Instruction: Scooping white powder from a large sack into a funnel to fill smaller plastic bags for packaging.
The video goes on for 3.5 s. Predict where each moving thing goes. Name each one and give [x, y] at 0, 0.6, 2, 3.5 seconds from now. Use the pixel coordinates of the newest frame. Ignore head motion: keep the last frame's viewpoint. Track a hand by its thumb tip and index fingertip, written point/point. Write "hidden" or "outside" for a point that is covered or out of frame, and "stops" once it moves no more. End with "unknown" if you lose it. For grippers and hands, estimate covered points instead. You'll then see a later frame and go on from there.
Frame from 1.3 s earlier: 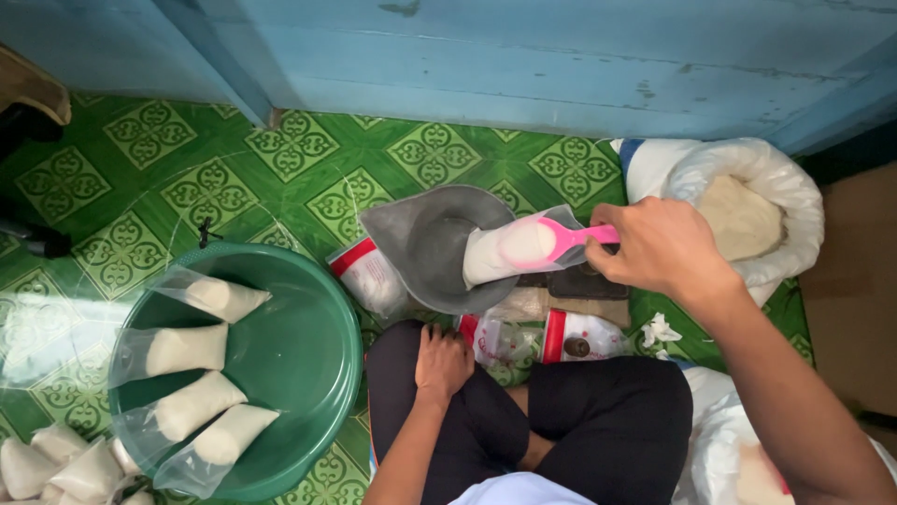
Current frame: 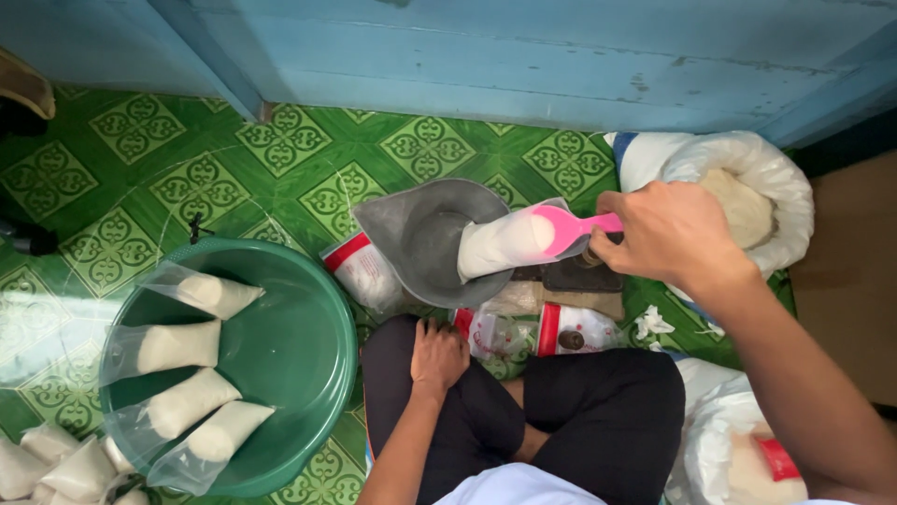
pink plastic scoop: [572, 227] [574, 227] [790, 330] [748, 454]
left hand: [462, 341]/[453, 340] [465, 340]/[452, 343] [457, 342]/[446, 345] [439, 341]/[426, 344]
right hand: [599, 232]/[607, 221] [603, 229]/[631, 231] [839, 375]/[840, 364] [747, 449]/[734, 463]

